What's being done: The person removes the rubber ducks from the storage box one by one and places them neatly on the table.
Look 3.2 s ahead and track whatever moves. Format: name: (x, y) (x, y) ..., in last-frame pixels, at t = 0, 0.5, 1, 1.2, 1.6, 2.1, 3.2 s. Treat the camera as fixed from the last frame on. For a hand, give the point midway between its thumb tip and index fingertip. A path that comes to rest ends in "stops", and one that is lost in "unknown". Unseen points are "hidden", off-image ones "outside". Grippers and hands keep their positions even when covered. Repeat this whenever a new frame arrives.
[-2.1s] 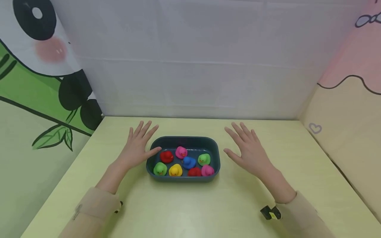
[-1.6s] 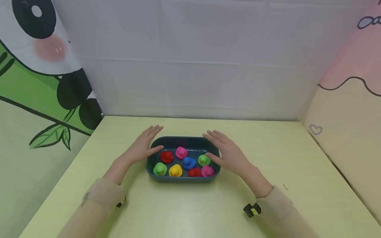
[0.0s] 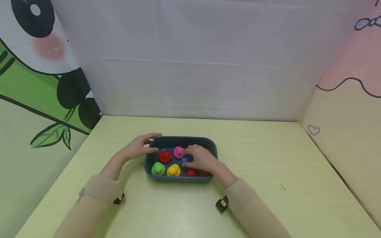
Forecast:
blue rubber duck: (186, 162) (188, 160) (193, 157) (195, 155) (204, 150) (221, 142) (236, 132)
right hand: (177, 162) (179, 160) (185, 155) (187, 154) (198, 149) (214, 141) (229, 132)

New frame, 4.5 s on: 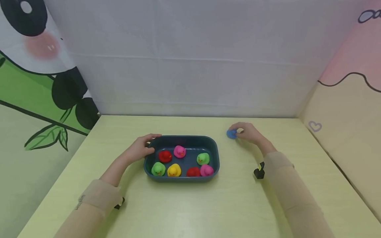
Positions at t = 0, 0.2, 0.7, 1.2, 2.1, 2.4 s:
right hand: (227, 132) (227, 131) (226, 134) (227, 132) (223, 126) (218, 128)

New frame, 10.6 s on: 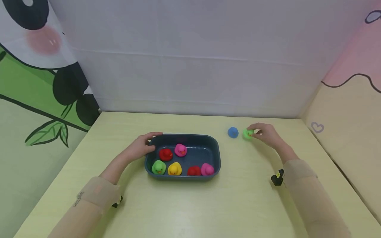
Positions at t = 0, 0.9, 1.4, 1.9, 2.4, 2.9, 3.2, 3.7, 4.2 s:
right hand: (244, 133) (243, 131) (243, 131) (243, 131) (244, 127) (240, 124) (236, 124) (226, 128) (213, 135)

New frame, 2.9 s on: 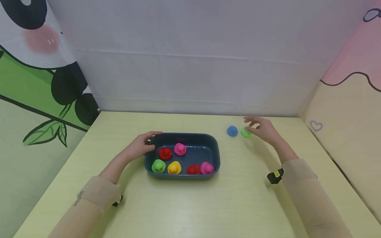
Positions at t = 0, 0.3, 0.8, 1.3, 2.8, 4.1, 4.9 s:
red rubber duck: (193, 170) (193, 170) (193, 170) (193, 170) (193, 170) (193, 167) (199, 156)
right hand: (239, 123) (235, 123) (225, 127) (212, 134) (187, 168) (187, 166) (194, 155)

